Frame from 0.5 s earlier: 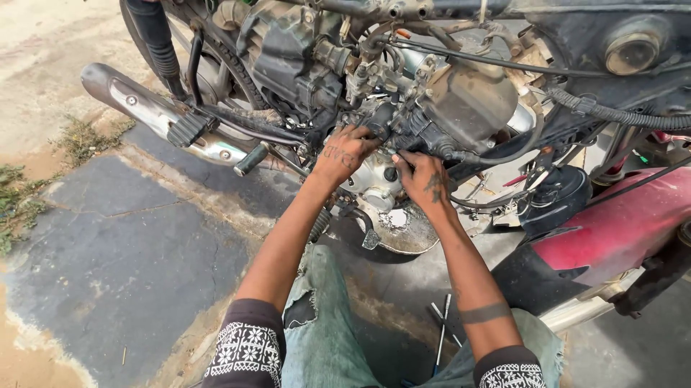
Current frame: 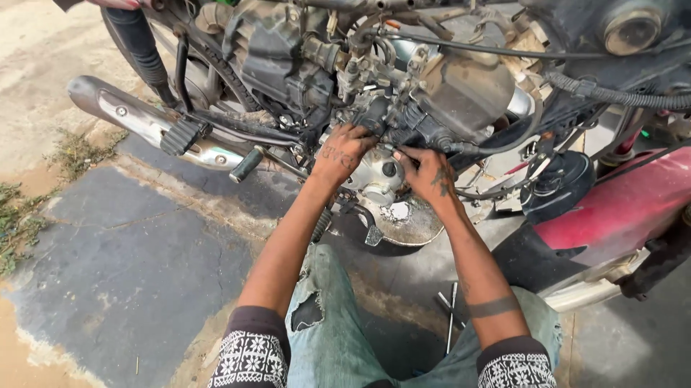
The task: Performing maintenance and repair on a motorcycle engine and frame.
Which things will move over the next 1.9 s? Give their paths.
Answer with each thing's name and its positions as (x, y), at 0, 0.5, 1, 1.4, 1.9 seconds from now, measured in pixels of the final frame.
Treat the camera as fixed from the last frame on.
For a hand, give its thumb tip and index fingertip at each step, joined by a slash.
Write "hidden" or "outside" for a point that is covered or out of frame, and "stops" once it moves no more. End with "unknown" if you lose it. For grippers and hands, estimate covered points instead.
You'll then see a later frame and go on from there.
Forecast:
small metal wrench: (394, 151) (391, 159) (396, 162) (393, 155) (413, 203)
left hand: (365, 150)/(374, 143) (362, 150)/(375, 141) (368, 149)/(370, 134) (374, 149)/(369, 138) (378, 181)/(377, 162)
right hand: (394, 157)/(399, 150) (396, 159)/(402, 151) (402, 169)/(407, 160) (401, 162)/(406, 157) (409, 210)/(414, 195)

